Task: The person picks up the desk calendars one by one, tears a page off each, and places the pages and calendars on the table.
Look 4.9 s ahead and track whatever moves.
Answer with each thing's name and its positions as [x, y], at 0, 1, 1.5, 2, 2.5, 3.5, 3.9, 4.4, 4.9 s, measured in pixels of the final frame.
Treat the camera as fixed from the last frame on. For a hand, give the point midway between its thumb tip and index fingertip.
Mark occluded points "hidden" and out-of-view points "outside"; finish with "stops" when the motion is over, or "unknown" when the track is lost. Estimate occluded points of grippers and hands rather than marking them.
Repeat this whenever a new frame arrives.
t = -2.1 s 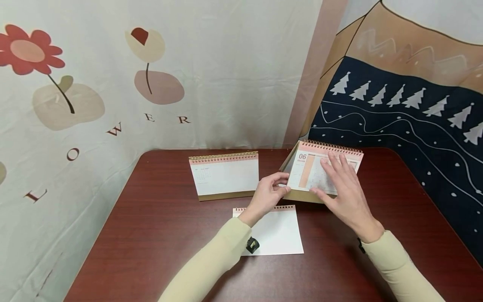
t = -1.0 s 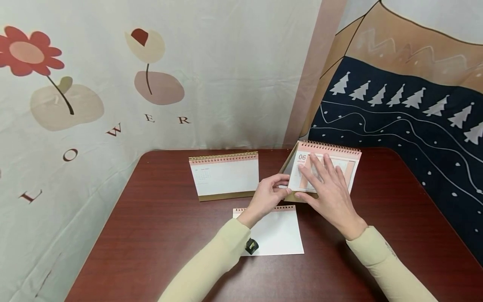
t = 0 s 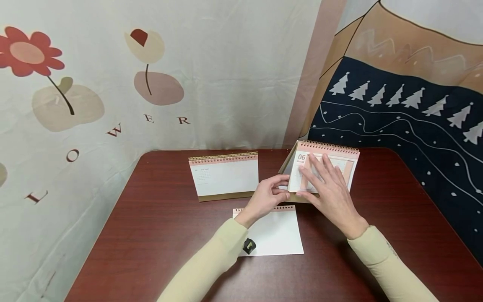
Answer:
pink and white desk calendar with month grid: [321, 174] [320, 175] [320, 175] [319, 175] [310, 178] [316, 175] stops
June (06) calendar page: [323, 169] [324, 171] [323, 171] [322, 170] [311, 169] [319, 167] [321, 165] [324, 163] [328, 167]
right hand: [292, 182] [296, 188] [299, 189] [302, 189] [301, 190] [304, 188] [308, 185] [322, 177] [335, 169]

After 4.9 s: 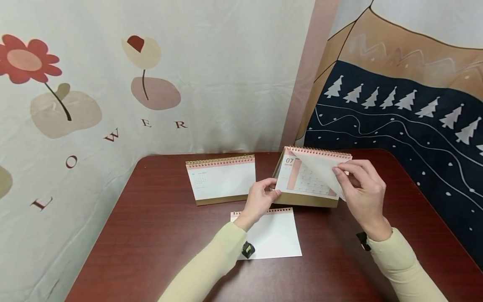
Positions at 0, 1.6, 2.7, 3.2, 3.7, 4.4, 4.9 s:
June (06) calendar page: [323, 168] [339, 165] [391, 151] [415, 142] [419, 137] [397, 158] [380, 178]
left hand: [275, 189] [274, 190] [267, 192] [270, 194] [265, 191] [270, 187] [269, 187]
right hand: [330, 170] [351, 145] [432, 127] [462, 128] [469, 127] [438, 146] [412, 165]

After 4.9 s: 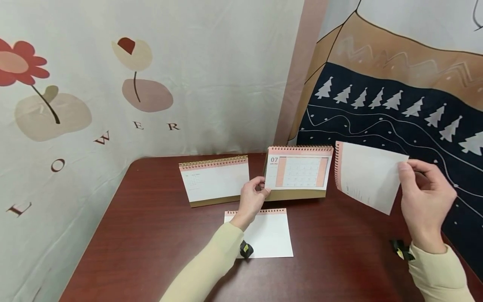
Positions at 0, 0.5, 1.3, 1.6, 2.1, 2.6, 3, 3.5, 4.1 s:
June (06) calendar page: [369, 175] [354, 195] [323, 207] [320, 211] [329, 218] [326, 224] [325, 226] stops
right hand: [398, 163] [370, 183] [331, 208] [322, 218] [309, 232] [302, 243] [298, 247] [299, 253] [299, 251]

